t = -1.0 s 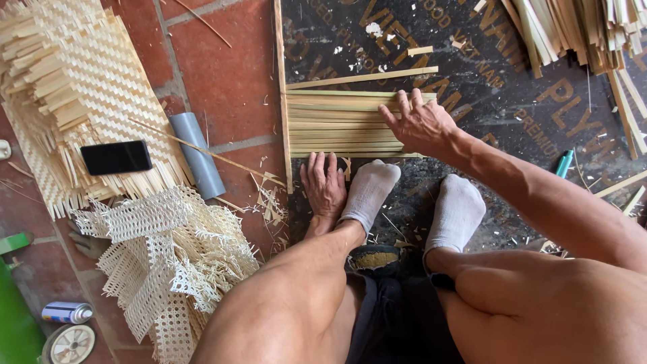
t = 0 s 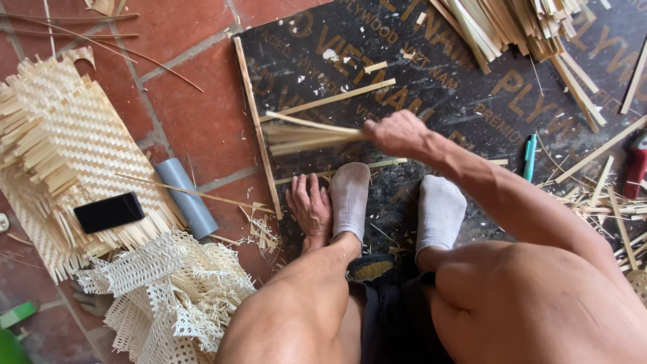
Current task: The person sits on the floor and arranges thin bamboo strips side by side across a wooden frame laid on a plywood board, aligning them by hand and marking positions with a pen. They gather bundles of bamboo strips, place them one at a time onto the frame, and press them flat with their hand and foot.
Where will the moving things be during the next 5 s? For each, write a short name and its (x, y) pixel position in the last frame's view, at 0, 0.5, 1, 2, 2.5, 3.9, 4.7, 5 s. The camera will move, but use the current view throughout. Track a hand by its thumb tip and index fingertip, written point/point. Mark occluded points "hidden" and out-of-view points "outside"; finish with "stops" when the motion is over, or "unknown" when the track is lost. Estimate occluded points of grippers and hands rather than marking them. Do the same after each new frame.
bundle of bamboo strips: (329, 133) outside outside outside outside hidden hidden hidden
thin bamboo strip: (603, 149) (603, 149) (603, 149) (603, 149) (606, 141) hidden (340, 168) (338, 170)
right hand: (378, 131)/(384, 130) outside outside (628, 59)/(620, 60) (568, 174)/(572, 180) (535, 90)/(516, 91) (397, 151)/(393, 147) (397, 163)/(396, 156)

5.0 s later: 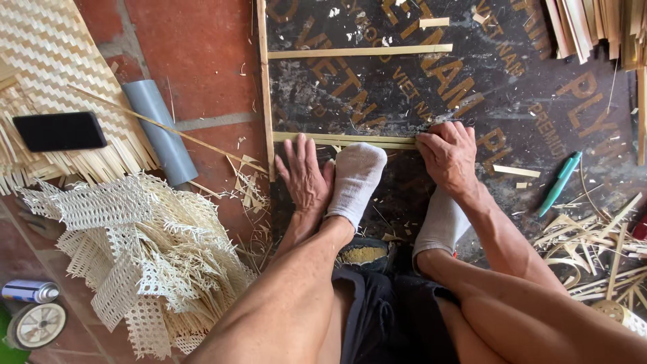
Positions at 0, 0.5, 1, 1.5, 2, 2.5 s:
thin bamboo strip: hidden hidden outside (388, 60) (351, 130) (374, 138)
left hand: (331, 163)/(308, 140) (324, 160)/(307, 139) (323, 153)/(302, 133) (328, 155)/(308, 133) (333, 154)/(308, 130) (334, 150)/(321, 126)
right hand: (418, 145)/(419, 138) (472, 103)/(472, 111) (553, 33)/(571, 27) (473, 100)/(466, 87) (400, 132)/(393, 126) (426, 133)/(417, 126)

